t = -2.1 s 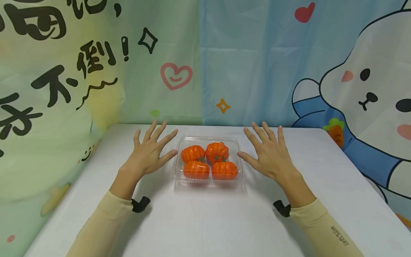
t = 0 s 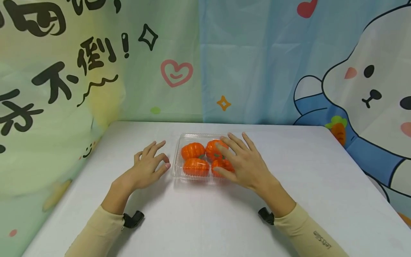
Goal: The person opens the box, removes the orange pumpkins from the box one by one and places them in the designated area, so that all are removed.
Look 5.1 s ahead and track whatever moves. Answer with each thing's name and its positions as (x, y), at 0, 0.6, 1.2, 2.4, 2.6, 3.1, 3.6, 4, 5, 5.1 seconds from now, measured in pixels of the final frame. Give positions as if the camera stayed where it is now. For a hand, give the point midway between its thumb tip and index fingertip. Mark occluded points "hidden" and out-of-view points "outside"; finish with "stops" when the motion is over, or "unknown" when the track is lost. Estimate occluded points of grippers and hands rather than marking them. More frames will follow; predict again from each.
left hand: (175, 165) (176, 172) stops
right hand: (220, 157) (212, 162) (205, 172) (204, 172) (201, 172) (195, 167) (194, 167) (192, 165) (211, 165) (214, 165)

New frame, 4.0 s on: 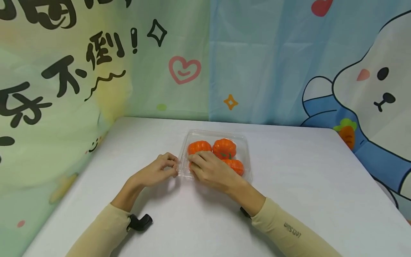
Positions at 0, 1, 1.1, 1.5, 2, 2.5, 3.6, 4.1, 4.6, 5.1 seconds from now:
right hand: (199, 164) (217, 164) (221, 165) (231, 165) (234, 161) (241, 138) (248, 126) (245, 132) (241, 137) (241, 146)

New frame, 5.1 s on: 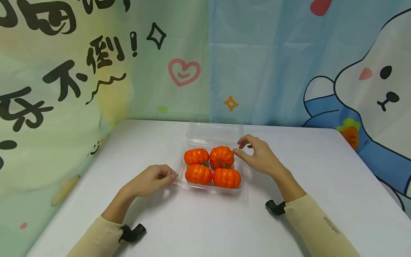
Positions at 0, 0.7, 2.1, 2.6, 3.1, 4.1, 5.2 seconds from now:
small orange pumpkin: (227, 178) (227, 178) (230, 178) (234, 171) (242, 162) (270, 149) (308, 148)
right hand: (240, 147) (235, 167) (232, 173) (236, 167) (242, 160) (270, 152) (309, 146)

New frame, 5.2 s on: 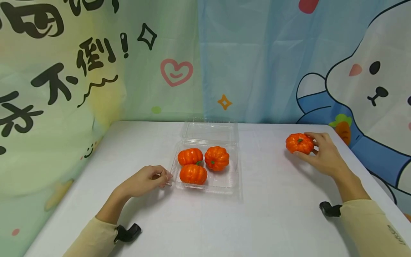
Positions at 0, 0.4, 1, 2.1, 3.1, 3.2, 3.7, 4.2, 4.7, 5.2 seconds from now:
small orange pumpkin: (300, 144) (298, 145) (288, 146) (284, 148) stops
right hand: (303, 143) (301, 144) (293, 144) (285, 141) (265, 139) (262, 139) (251, 142) (245, 146) (237, 151) (232, 155)

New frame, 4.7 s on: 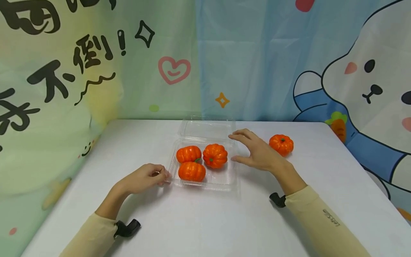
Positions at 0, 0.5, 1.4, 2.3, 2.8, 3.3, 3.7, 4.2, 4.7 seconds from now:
small orange pumpkin: (215, 156) (215, 156) (215, 159) (218, 157) (224, 150) (238, 147) (245, 148) (256, 150) (269, 155)
right hand: (235, 148) (230, 153) (223, 158) (221, 159) (227, 151) (241, 149) (248, 150) (259, 150) (272, 155)

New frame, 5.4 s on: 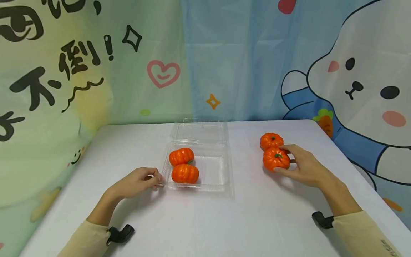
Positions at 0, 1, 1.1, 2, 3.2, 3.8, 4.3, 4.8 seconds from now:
right hand: (280, 159) (284, 156) (283, 155) (260, 149) (231, 148) (214, 152) (206, 158) (201, 163)

